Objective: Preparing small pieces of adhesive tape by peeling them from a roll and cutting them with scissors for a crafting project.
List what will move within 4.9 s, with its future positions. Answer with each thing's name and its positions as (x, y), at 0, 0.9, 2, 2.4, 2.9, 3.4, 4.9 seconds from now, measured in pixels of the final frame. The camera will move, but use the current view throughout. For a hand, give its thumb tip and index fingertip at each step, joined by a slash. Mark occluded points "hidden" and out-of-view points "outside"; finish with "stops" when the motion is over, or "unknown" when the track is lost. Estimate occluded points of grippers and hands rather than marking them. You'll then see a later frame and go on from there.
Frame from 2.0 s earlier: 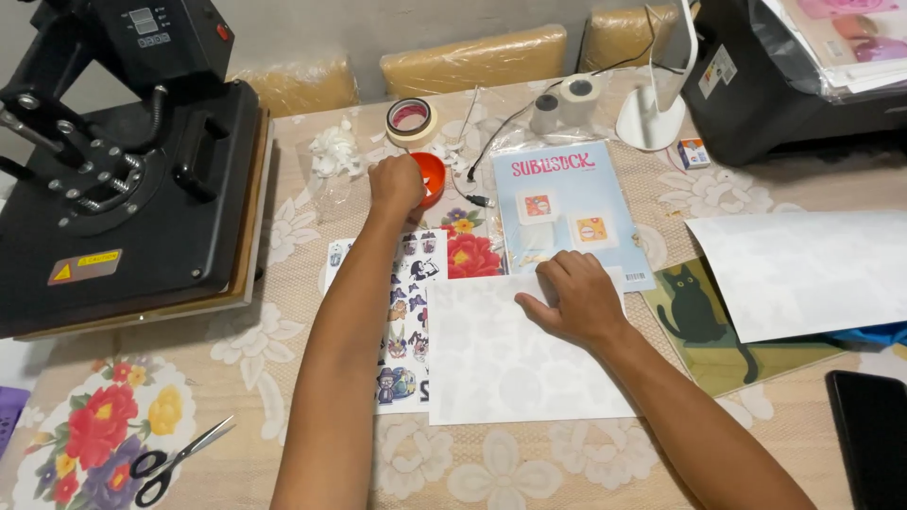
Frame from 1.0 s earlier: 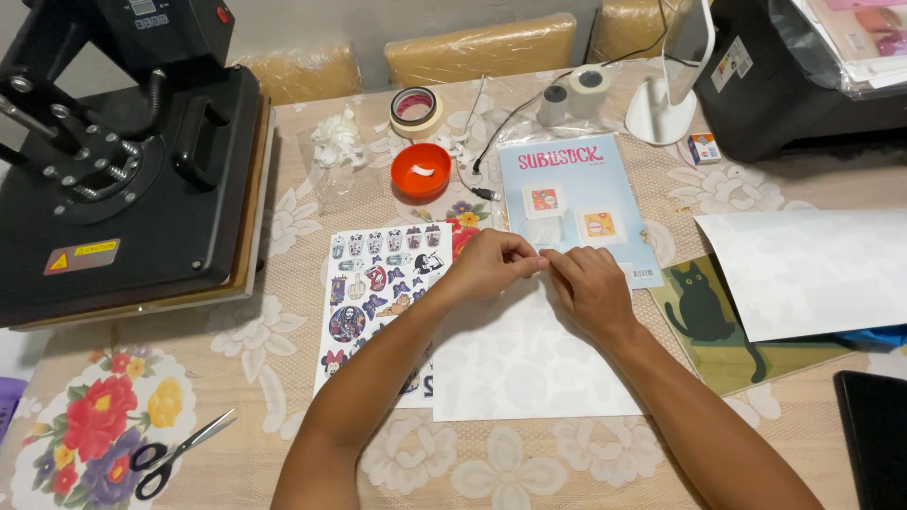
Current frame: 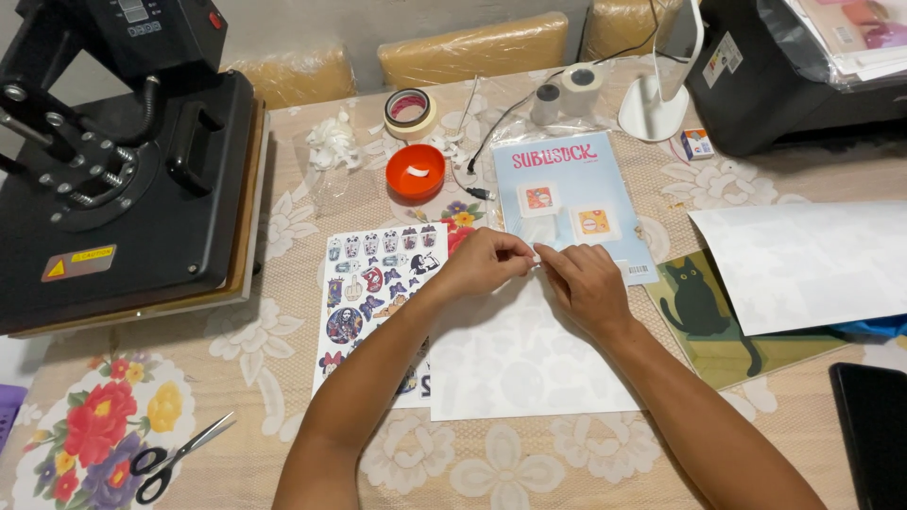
small white tape piece: (537, 258) (538, 259) hidden hidden (548, 258) (507, 265) hidden
left hand: (526, 266)/(534, 265) (528, 262)/(535, 262) (432, 144)/(439, 146) (457, 130)/(450, 132) (543, 272)/(551, 254) (505, 271)/(510, 258) (479, 277)/(483, 268)

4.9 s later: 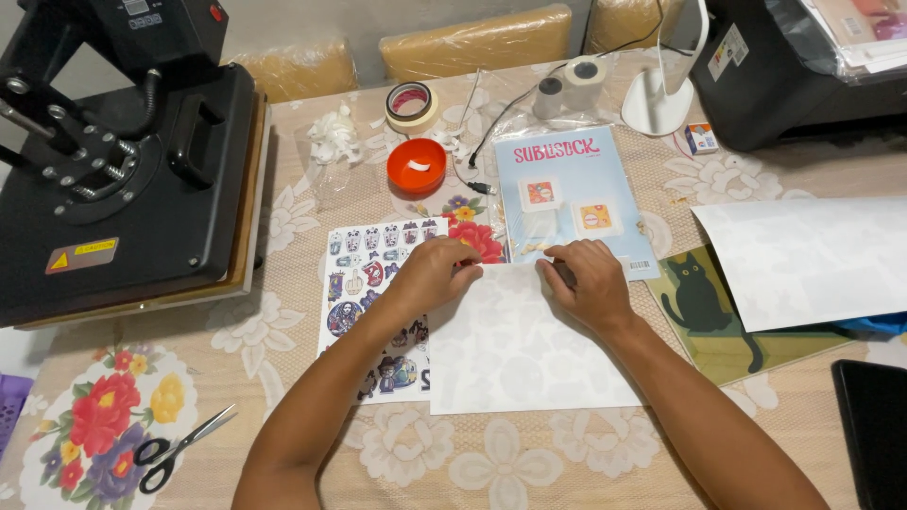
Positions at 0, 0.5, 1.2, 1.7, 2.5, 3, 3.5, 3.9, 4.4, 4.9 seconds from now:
small white tape piece: (414, 163) (414, 163) (414, 163) (414, 163) (414, 163) (414, 163) (451, 186) (485, 207) (535, 238) (549, 255)
left hand: (478, 272)/(482, 263) (477, 272)/(476, 279) (485, 280)/(476, 279) (440, 292)/(436, 286) (424, 291)/(433, 276) (426, 243)/(430, 223) (422, 172)/(423, 167) (426, 163)/(421, 156) (526, 237)/(528, 228) (542, 255)/(545, 247)

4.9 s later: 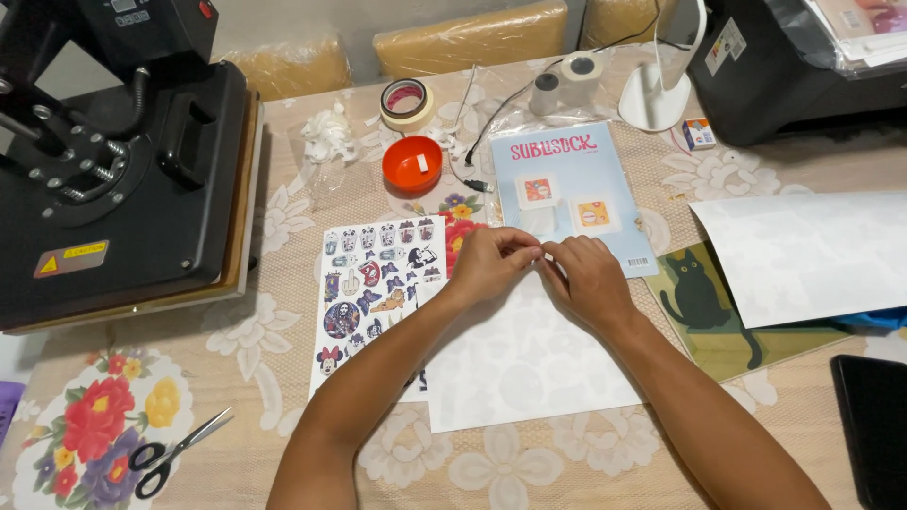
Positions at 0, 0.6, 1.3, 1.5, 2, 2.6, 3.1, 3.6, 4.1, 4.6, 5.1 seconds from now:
small white tape piece: (546, 255) (538, 253) (543, 258) (544, 259) (541, 252) (539, 247) (544, 245) (543, 250) (519, 262) hidden hidden
left hand: (538, 255)/(541, 246) (528, 256)/(538, 231) (529, 254)/(528, 227) (533, 261)/(537, 227) (519, 251)/(530, 220) (436, 116)/(425, 96) (540, 252)/(547, 237) (539, 258)/(547, 241) (515, 270)/(522, 260) (512, 270)/(521, 245) (511, 276)/(517, 246)

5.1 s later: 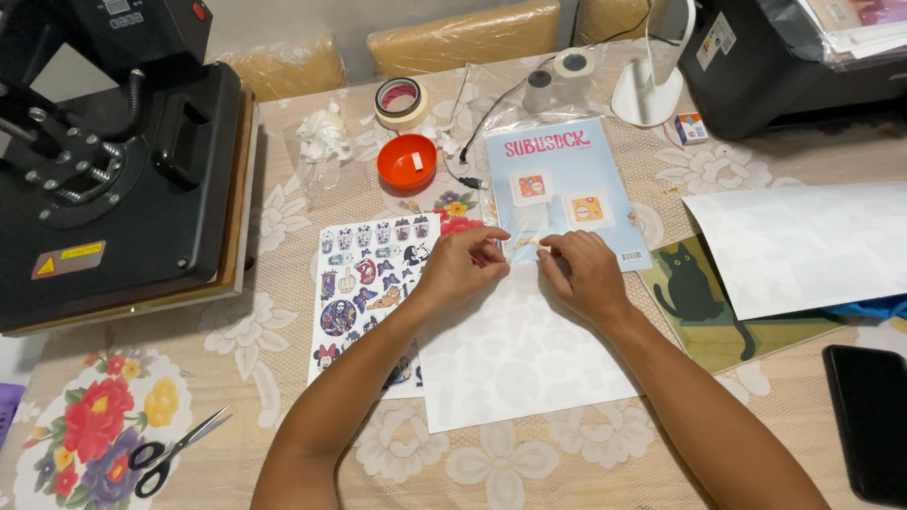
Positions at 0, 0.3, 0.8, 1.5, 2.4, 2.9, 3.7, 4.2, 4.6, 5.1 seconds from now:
white paper sheet with faint print: (524, 343) (524, 343) (524, 343) (524, 343) (524, 343) (524, 343) (524, 343) (516, 351) (484, 358) (482, 363)
left hand: (504, 271)/(509, 241) (503, 271)/(507, 240) (503, 272)/(506, 241) (501, 270)/(504, 255) (519, 280)/(505, 279) (513, 282)/(504, 276) (517, 271)/(507, 276) (499, 281)/(486, 280) (467, 300)/(452, 290) (409, 155)/(410, 148)
right hand: (539, 250)/(543, 245) (538, 251)/(542, 244) (539, 250)/(543, 244) (529, 264)/(541, 245) (530, 260)/(542, 244) (530, 260)/(542, 245) (531, 259)/(541, 245) (525, 272)/(538, 242) (505, 296)/(523, 246) (506, 301)/(520, 247)

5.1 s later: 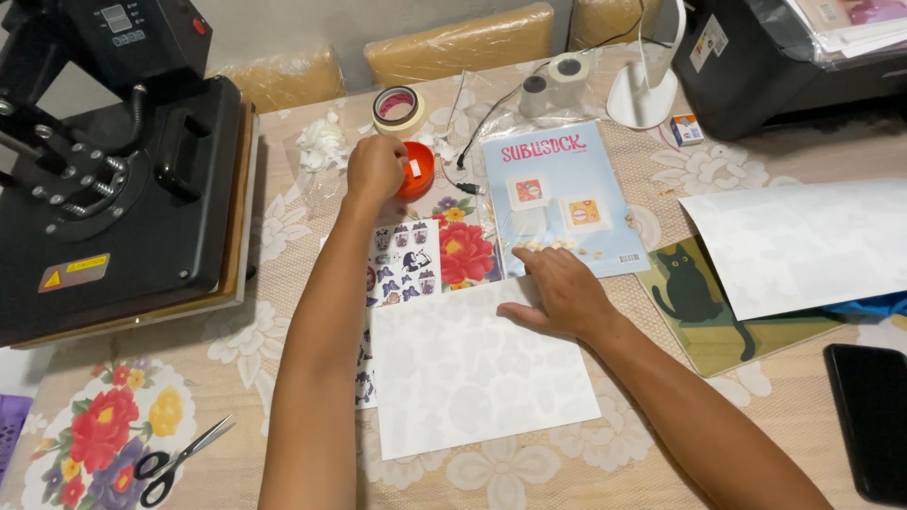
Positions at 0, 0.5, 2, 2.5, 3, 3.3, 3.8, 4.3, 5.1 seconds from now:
small white tape piece: (415, 167) hidden (512, 271) stops
left hand: (405, 162)/(406, 155) (423, 160)/(421, 159) (504, 266)/(511, 269) (510, 274)/(512, 273) stops
right hand: (502, 305)/(515, 250) (507, 295)/(516, 252) (521, 273)/(520, 262) stops

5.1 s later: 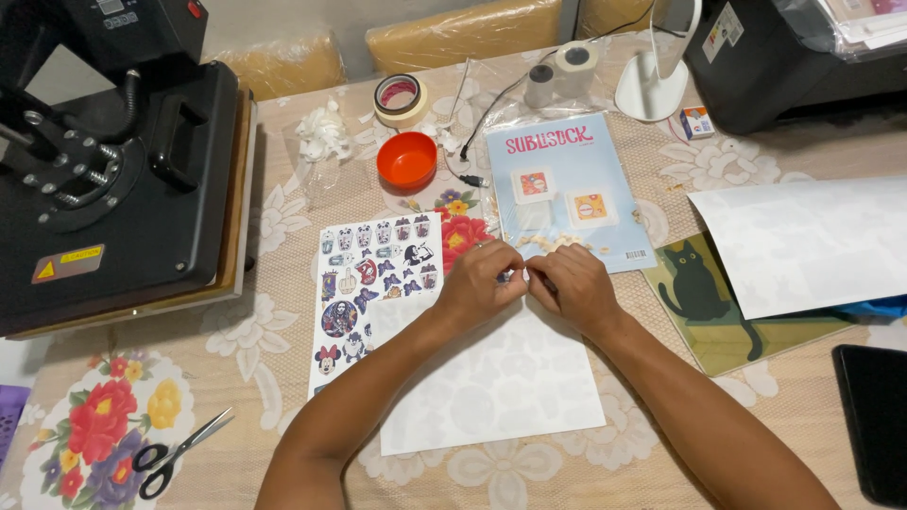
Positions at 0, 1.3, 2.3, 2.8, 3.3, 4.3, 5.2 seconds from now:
white paper sheet with faint print: (485, 366) (485, 366) (485, 366) (485, 366) (485, 366) (494, 369) (472, 319)
small white tape piece: (526, 273) (536, 247) (545, 272) (547, 267) hidden hidden hidden
left hand: (520, 271)/(519, 272) (527, 252)/(543, 237) (537, 282)/(544, 267) (540, 280)/(553, 255) (538, 283)/(536, 270) (543, 295)/(531, 289) (486, 226)/(480, 228)
right hand: (529, 268)/(529, 265) (541, 261)/(536, 259) (563, 254)/(556, 243) (564, 253)/(558, 243) (567, 252)/(562, 243) (565, 253)/(561, 244) (576, 241)/(547, 253)

